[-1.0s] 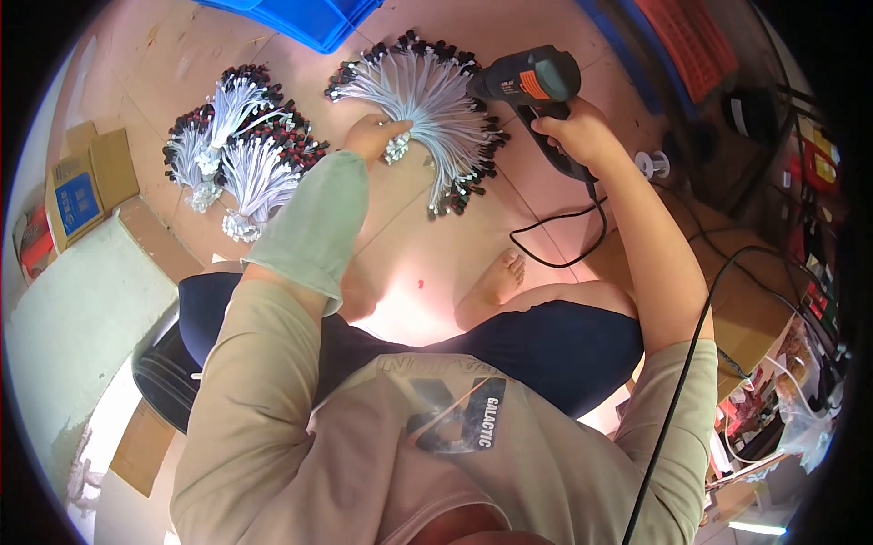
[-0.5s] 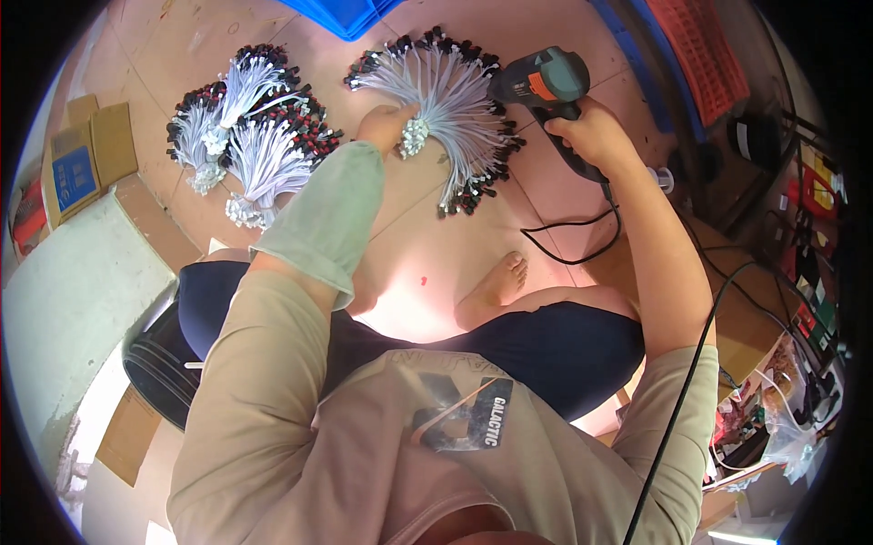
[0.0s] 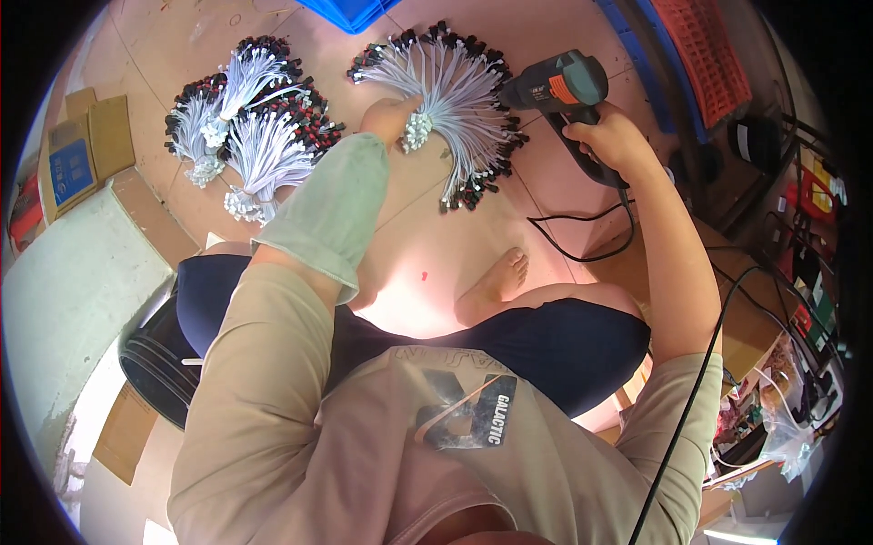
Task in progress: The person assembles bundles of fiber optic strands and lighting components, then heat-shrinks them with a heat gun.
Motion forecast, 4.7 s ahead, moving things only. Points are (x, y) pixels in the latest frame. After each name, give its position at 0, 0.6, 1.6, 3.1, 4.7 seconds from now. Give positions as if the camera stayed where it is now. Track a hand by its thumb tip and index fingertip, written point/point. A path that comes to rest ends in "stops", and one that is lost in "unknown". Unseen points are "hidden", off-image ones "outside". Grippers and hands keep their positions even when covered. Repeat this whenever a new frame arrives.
dark green heat gun with orange label: (563, 87) (567, 78) (561, 72) (506, 22) (682, 122)
bundle of white strands with black and red ends: (447, 101) (448, 97) (449, 99) (452, 99) (481, 129)
left hand: (423, 97)/(417, 113) (418, 98)/(412, 119) (421, 97)/(416, 117) (436, 115)/(417, 119) (474, 137)/(465, 122)
right hand: (569, 131)/(575, 121) (572, 120)/(579, 107) (562, 117)/(569, 109) (504, 61)/(518, 56) (668, 151)/(667, 149)

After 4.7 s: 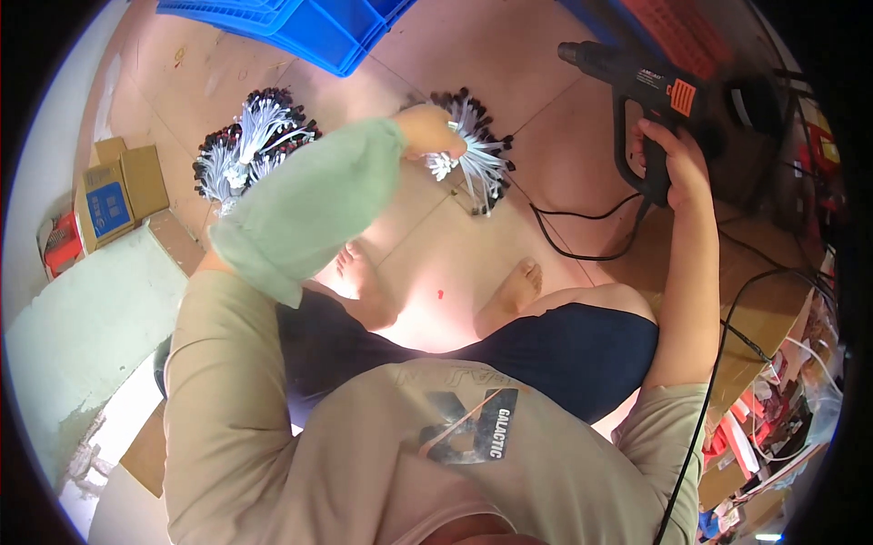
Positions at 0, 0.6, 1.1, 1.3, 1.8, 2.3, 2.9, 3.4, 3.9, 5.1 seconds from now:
dark green heat gun with orange label: (649, 89) (645, 101) (555, 118) (534, 114) (520, 123) (496, 130) (470, 127) (435, 123) (423, 113) (454, 114)
bundle of white strands with black and red ends: (469, 144) (437, 117) stops
left hand: (457, 151)/(450, 141) (413, 74)/(392, 62) (439, 281)/(457, 252) (441, 357)/(461, 315) (441, 361)/(451, 319) (436, 344)/(444, 323) (431, 343)/(438, 330) (432, 341)/(441, 330) (433, 341)/(438, 331) (437, 347)/(441, 334)
right hand: (643, 122)/(644, 122) (643, 137)/(646, 137) (561, 164)/(568, 153) (541, 159)/(549, 144) (533, 165)/(541, 150) (512, 170)/(524, 149) (489, 165)/(500, 143) (453, 160)/(466, 141) (440, 150)/(452, 130) (473, 155)/(486, 132)

